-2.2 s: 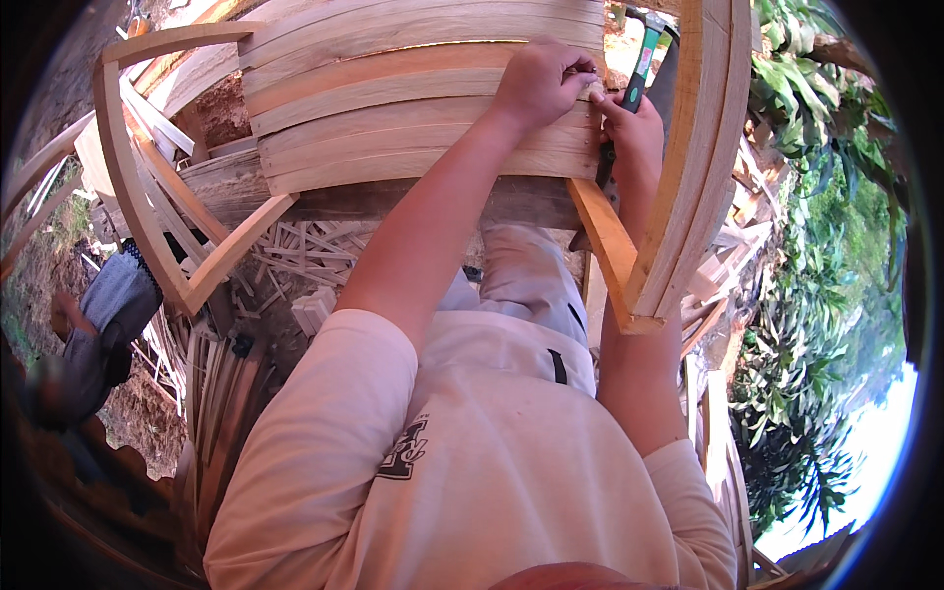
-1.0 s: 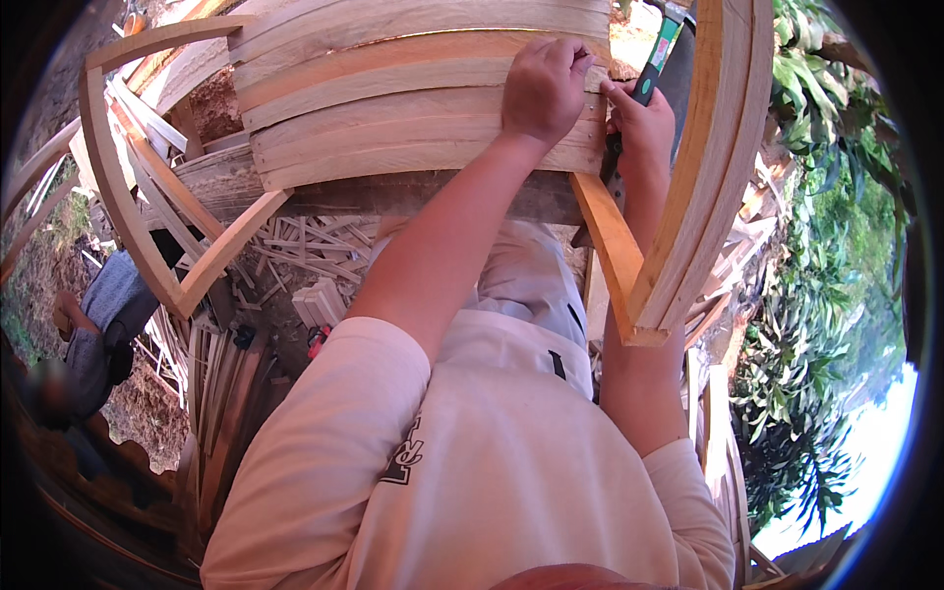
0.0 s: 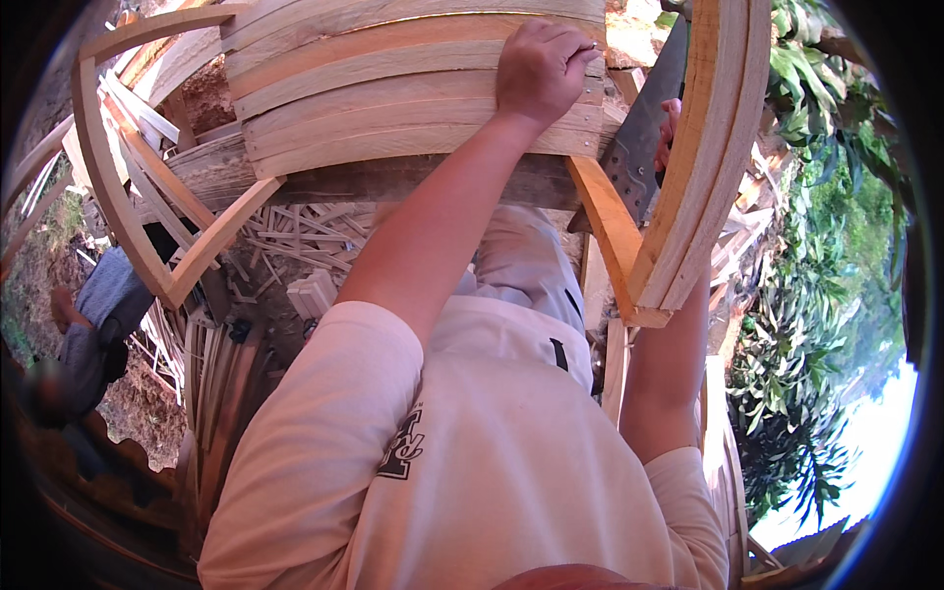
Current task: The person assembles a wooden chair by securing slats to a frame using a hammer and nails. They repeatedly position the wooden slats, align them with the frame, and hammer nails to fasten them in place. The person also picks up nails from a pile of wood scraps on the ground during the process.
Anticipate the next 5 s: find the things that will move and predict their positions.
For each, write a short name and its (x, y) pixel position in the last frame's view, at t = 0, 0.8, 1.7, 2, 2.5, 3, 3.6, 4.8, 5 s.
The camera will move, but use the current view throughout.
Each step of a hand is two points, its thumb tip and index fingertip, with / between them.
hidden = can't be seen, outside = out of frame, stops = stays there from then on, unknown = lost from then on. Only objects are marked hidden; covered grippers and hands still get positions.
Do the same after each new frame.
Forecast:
claw hammer with green and black handle: (663, 48) (671, 70) (657, 80) (675, 70) (674, 68) (664, 83) (658, 84) (668, 71) (656, 84)
left hand: (596, 55)/(588, 51) (597, 56)/(592, 53) (596, 57)/(592, 55) (594, 58)/(594, 55) (595, 59)/(592, 57) (580, 102)/(570, 51) (584, 94)/(559, 46) stops
right hand: (669, 123)/(663, 119) (682, 178)/(685, 161) (673, 188)/(676, 178) (679, 183)/(677, 176) (675, 187)/(673, 177) (662, 188)/(675, 162) (669, 180)/(680, 156) (670, 188)/(675, 170) (667, 190)/(669, 175)

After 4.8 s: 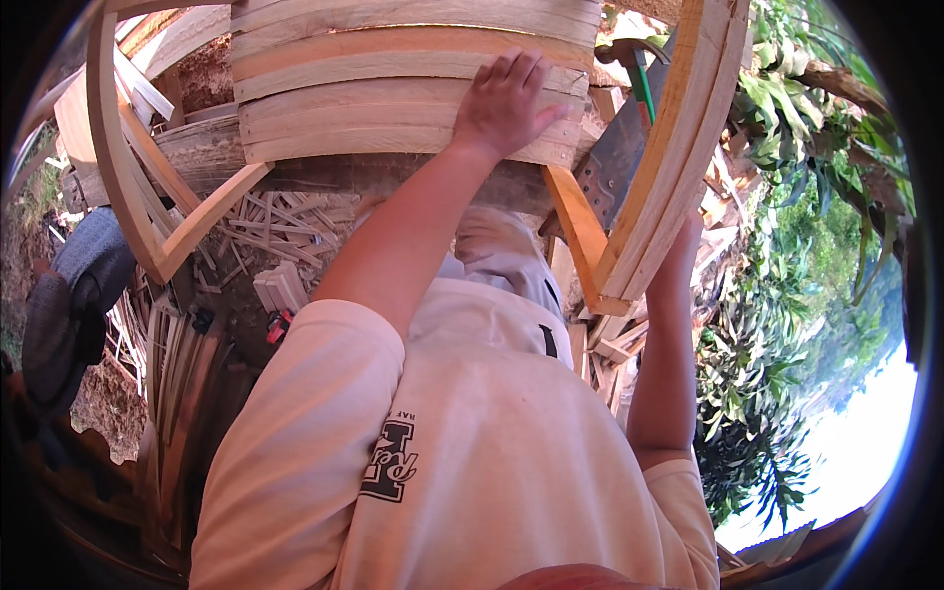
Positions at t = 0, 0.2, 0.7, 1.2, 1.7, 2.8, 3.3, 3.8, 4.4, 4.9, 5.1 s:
claw hammer with green and black handle: (645, 94) (633, 105) (634, 105) (620, 113) (625, 113) (667, 67) (668, 72) (662, 89) (611, 137) (641, 117) (648, 123)
left hand: (564, 110)/(547, 65) (564, 111)/(546, 66) (565, 110)/(547, 66) (566, 113)/(547, 68) (567, 111)/(546, 66) (565, 111)/(544, 65) (564, 110)/(545, 61) (567, 110)/(545, 61) (575, 136)/(548, 64) (569, 130)/(547, 64) (569, 124)/(550, 65)
right hand: (637, 199)/(643, 183) (634, 201)/(637, 187) (635, 202)/(643, 184) (628, 207)/(630, 196) (641, 200)/(634, 188) (635, 195)/(641, 181) (631, 202)/(633, 192) (630, 192)/(636, 173) (617, 193)/(623, 171) (633, 196)/(626, 184) (629, 212)/(631, 197)

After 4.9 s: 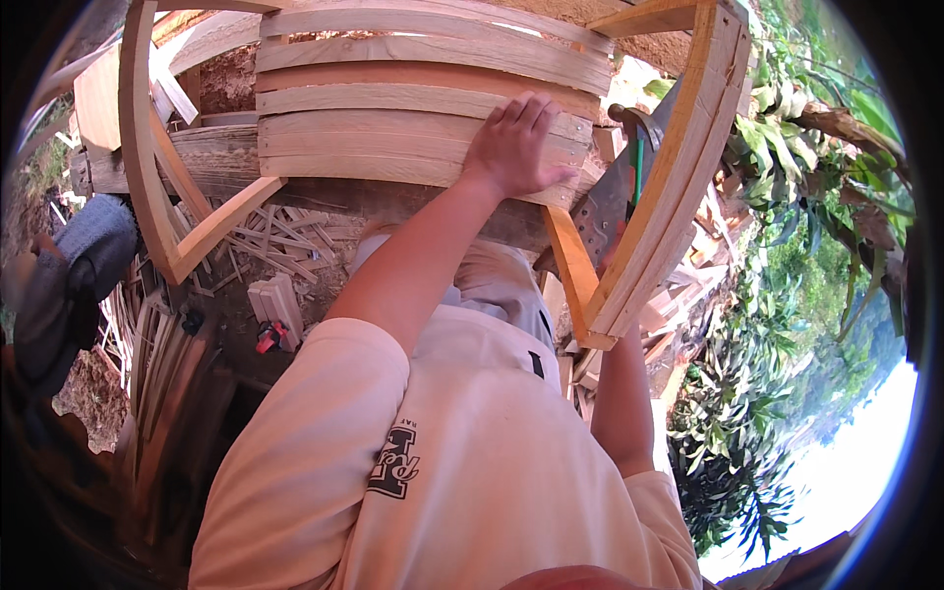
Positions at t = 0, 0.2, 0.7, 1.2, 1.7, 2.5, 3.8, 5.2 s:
claw hammer with green and black handle: (639, 162) (645, 167) (644, 273) (848, 335) (483, 100) (257, 180) hidden hidden
left hand: (571, 170)/(555, 106) (571, 165)/(558, 107) (478, 191)/(487, 153) (297, 234)/(293, 231) (280, 249)/(283, 251) (297, 218)/(302, 218) (279, 132)/(277, 130) (270, 144)/(271, 144)
right hand: (626, 235)/(620, 224) (621, 251)/(624, 236) (624, 290)/(623, 292) (759, 392)/(763, 351) (484, 154)/(509, 147) (275, 234)/(283, 218) (240, 151)/(250, 109) unknown

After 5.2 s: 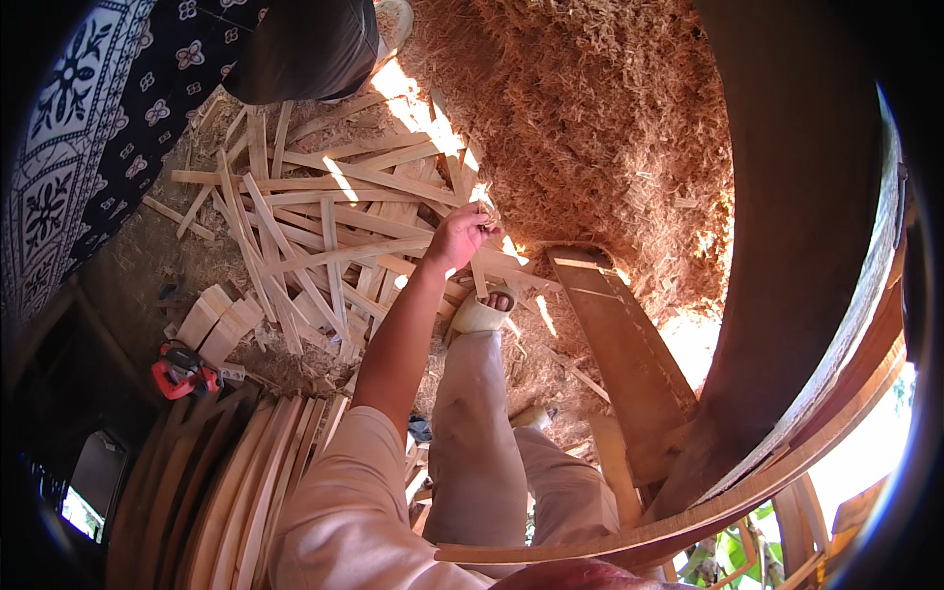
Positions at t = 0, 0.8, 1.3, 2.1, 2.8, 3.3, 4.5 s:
bunch of dark nails: (485, 224) (473, 225) (414, 287) (358, 302) (368, 252) (369, 254) (405, 255)
left hand: (482, 211)/(485, 215) (469, 202)/(479, 221) (421, 279)/(421, 290) (360, 286)/(374, 291) (365, 244)/(376, 236) (360, 239)/(372, 239) (399, 238)/(408, 243)

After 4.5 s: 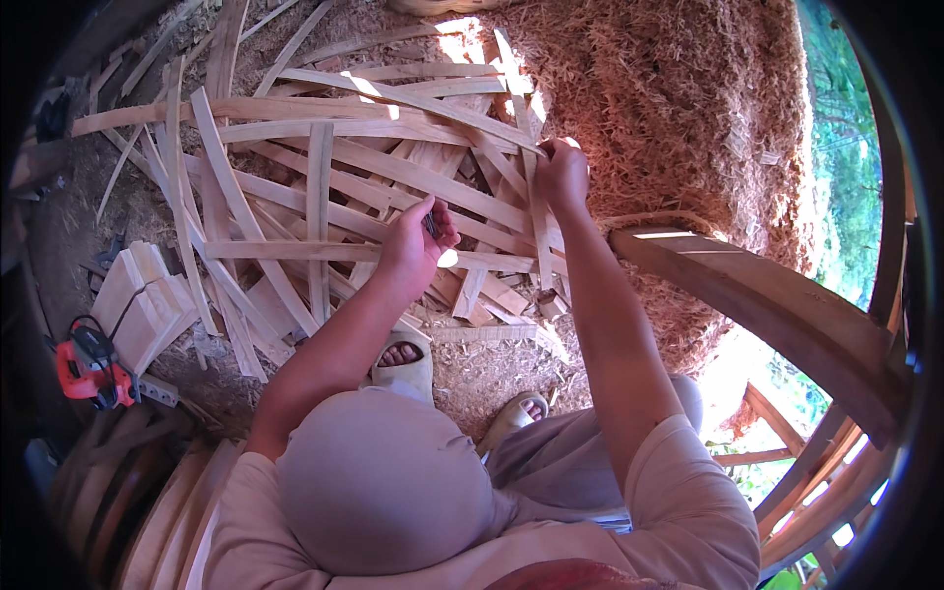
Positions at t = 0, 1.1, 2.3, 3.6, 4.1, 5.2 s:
bunch of dark nails: (432, 224) (445, 237) (443, 225) (438, 241) (417, 255) (433, 236)
left hand: (427, 197)/(439, 207) (442, 210)/(450, 221) (433, 191)/(453, 207) (449, 210)/(451, 224) (426, 223)/(431, 238) (432, 207)/(437, 228)
right hand: (544, 153)/(544, 154) (537, 92)/(544, 82) (606, 130)/(595, 141) (592, 163)/(593, 142) (559, 112)/(561, 112) (491, 152)/(499, 152)

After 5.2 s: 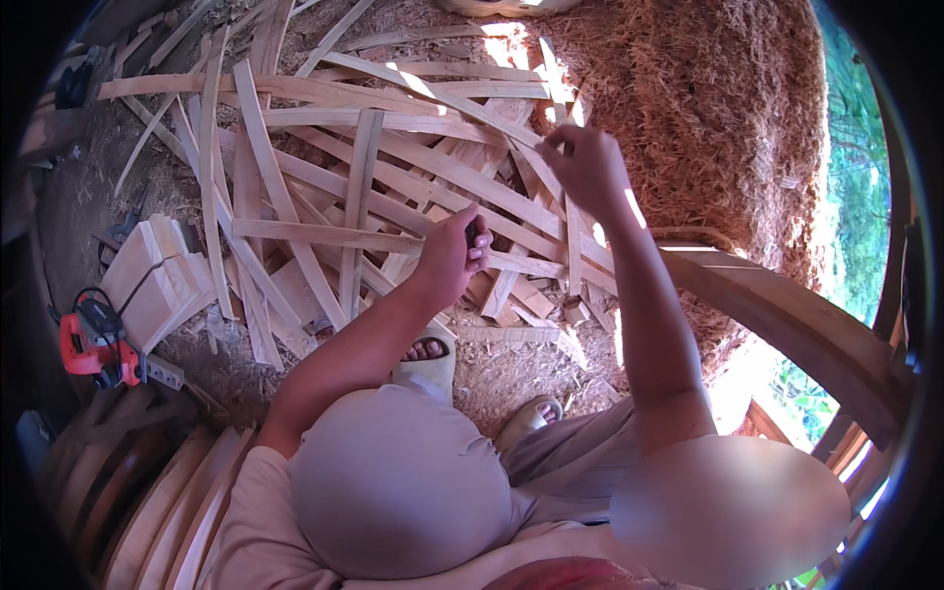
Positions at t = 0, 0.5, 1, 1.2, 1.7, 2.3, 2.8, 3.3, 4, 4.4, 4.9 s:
left hand: (473, 205)/(477, 227) (453, 203)/(466, 226) (457, 197)/(474, 220) (455, 195)/(477, 214) (471, 205)/(481, 225) (471, 209)/(481, 229) (481, 207)/(492, 225) (482, 204)/(493, 223) (469, 217)/(475, 238) stops
right hand: (536, 158)/(542, 158) (549, 116)/(551, 120) (547, 105)/(553, 103) (526, 150)/(527, 145) (591, 159)/(594, 158) (592, 151)/(594, 149) (605, 176)/(608, 178) (509, 236)/(516, 242) (587, 131)/(587, 129) (578, 123)/(580, 123) (589, 126)/(598, 132)

